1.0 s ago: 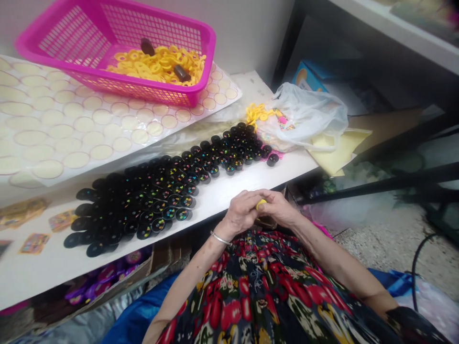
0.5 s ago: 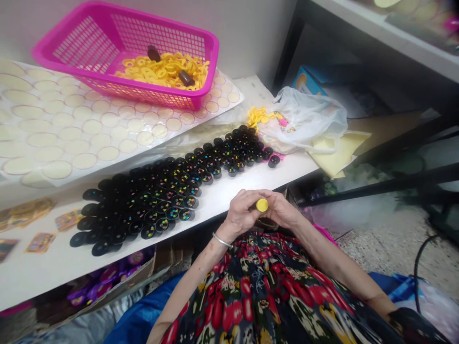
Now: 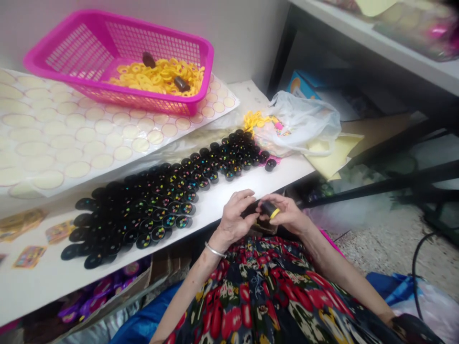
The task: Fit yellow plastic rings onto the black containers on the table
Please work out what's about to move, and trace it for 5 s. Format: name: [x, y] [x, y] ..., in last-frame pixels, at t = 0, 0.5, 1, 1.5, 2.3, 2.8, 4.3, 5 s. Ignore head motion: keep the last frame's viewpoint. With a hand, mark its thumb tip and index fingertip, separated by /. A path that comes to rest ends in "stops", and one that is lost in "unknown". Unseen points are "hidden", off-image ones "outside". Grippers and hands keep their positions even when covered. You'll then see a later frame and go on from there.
black container: [270, 164] [270, 164] [264, 171] [259, 181] stops
left hand: [258, 214]/[258, 202] [269, 177]/[267, 172] [266, 174]/[264, 173] [260, 186]/[260, 180] stops
right hand: [270, 226]/[263, 202] [271, 216]/[264, 211] [280, 162]/[275, 164] [277, 167]/[275, 170] [260, 178]/[258, 185] [262, 182]/[259, 181] [261, 127]/[256, 124] [281, 172]/[274, 168]

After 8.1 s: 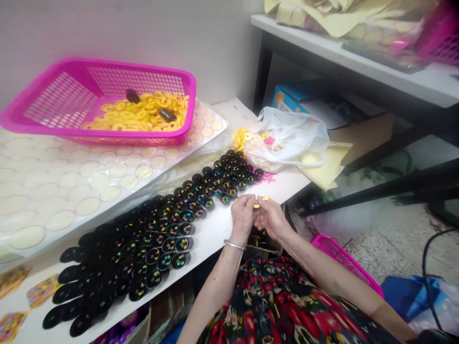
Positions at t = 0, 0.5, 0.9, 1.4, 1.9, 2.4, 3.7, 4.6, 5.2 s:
black container: [256, 207] [256, 207] [254, 206] [264, 226] [276, 241] [275, 239] [268, 234] hidden hidden
yellow plastic ring: [257, 205] [257, 205] [256, 202] [266, 222] [278, 239] [275, 237] [269, 232] hidden hidden
black container: [225, 199] [225, 199] [225, 199] [225, 199] [225, 199] [225, 199] [225, 199] [236, 203] [237, 206]
left hand: [256, 196]/[258, 200] [256, 197]/[259, 202] [267, 212]/[261, 202] [265, 229]/[272, 220] [281, 244]/[285, 238] [277, 242]/[279, 245] [249, 231]/[256, 215] [240, 207]/[237, 212] [241, 209]/[239, 210]
right hand: [258, 198]/[255, 202] [257, 194]/[255, 202] [260, 196]/[253, 206] [283, 221]/[263, 216] [287, 251]/[267, 227] [274, 247]/[266, 231] [262, 245]/[260, 229] [277, 180]/[274, 182] [275, 185]/[273, 187]

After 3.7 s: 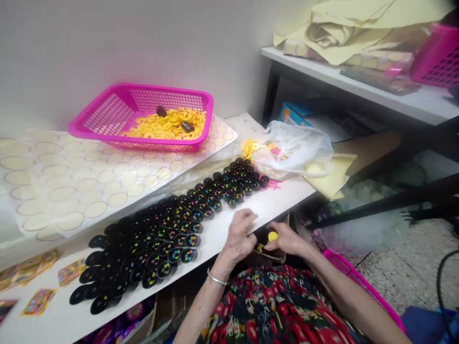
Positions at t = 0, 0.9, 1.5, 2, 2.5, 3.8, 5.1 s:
black container: [232, 203] [242, 206] stops
left hand: [252, 232]/[260, 216] [245, 209]/[242, 215] [246, 212]/[244, 212] [246, 213]/[244, 215] [246, 215]/[245, 215] [243, 211]/[241, 210] [244, 211]/[242, 211]
right hand: [265, 249]/[264, 233] [282, 187]/[278, 188] [279, 191]/[278, 193] [264, 199]/[262, 201] [245, 207]/[244, 211] [273, 149]/[270, 146] [275, 144]/[273, 146]

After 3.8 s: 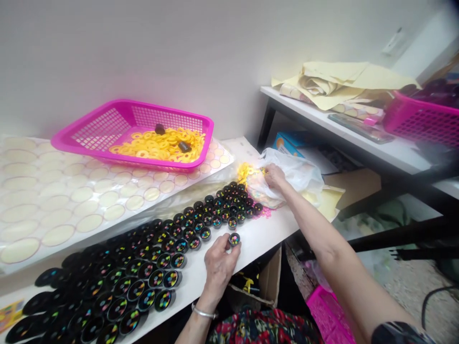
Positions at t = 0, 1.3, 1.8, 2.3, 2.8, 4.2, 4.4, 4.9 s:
yellow plastic ring: hidden [266, 173] [264, 221] [265, 230] [251, 233] [238, 238] stops
left hand: [236, 243]/[233, 242] [237, 243]/[234, 242] [238, 244]/[236, 245] [239, 243]/[236, 244] [236, 250]/[233, 236] [234, 235]/[236, 235] [235, 232]/[237, 235] [237, 232]/[236, 236]
right hand: [269, 176]/[266, 172] [271, 172]/[269, 173] [270, 222]/[269, 220] [274, 226]/[271, 228] [249, 239]/[249, 232] [235, 245]/[230, 237] [233, 244]/[229, 235] [231, 242]/[234, 237]

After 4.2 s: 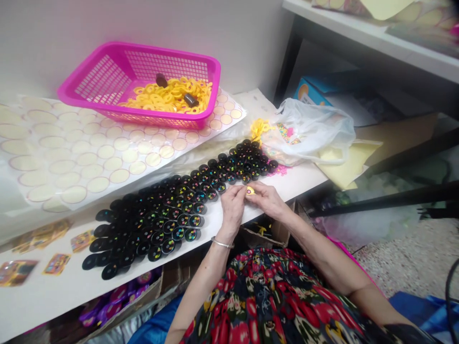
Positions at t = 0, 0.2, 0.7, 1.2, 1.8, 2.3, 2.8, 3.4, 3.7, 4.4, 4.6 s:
black container: [247, 193] [248, 192] [248, 190] [247, 197] [248, 193] [250, 191] [252, 198] [265, 218] [269, 224] [276, 231] [276, 232]
yellow plastic ring: [250, 190] [251, 190] [251, 188] [249, 194] [251, 190] [252, 189] [254, 194] [266, 215] [270, 221] [278, 230] [278, 231]
left hand: [246, 188]/[249, 189] [248, 186]/[249, 189] [249, 185]/[248, 190] [248, 185]/[248, 192] [248, 185]/[247, 192] [253, 184]/[248, 193] [255, 207]/[256, 193] [275, 227]/[270, 213] [278, 231]/[277, 219] [283, 236]/[284, 232] [280, 235]/[283, 233]
right hand: [248, 196]/[243, 190] [246, 195]/[241, 188] [244, 193]/[246, 190] [248, 182]/[247, 190] [244, 195]/[246, 192] [244, 197]/[248, 191] [248, 199]/[252, 196] [274, 240]/[265, 211] [280, 242]/[269, 214] [276, 242]/[266, 216] [275, 239]/[266, 219]

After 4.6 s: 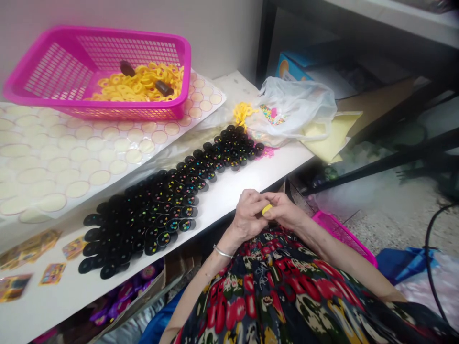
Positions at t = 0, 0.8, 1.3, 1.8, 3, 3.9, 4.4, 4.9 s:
black container: [203, 185] [207, 178] [210, 173] [229, 180] stops
left hand: [270, 213]/[272, 210] [215, 182]/[212, 174] [212, 175]/[215, 175] [233, 180]/[236, 178] [235, 180]/[230, 172] stops
right hand: [264, 216]/[255, 200] [248, 208]/[247, 204] [273, 141]/[270, 142] [271, 113]/[268, 110] unknown

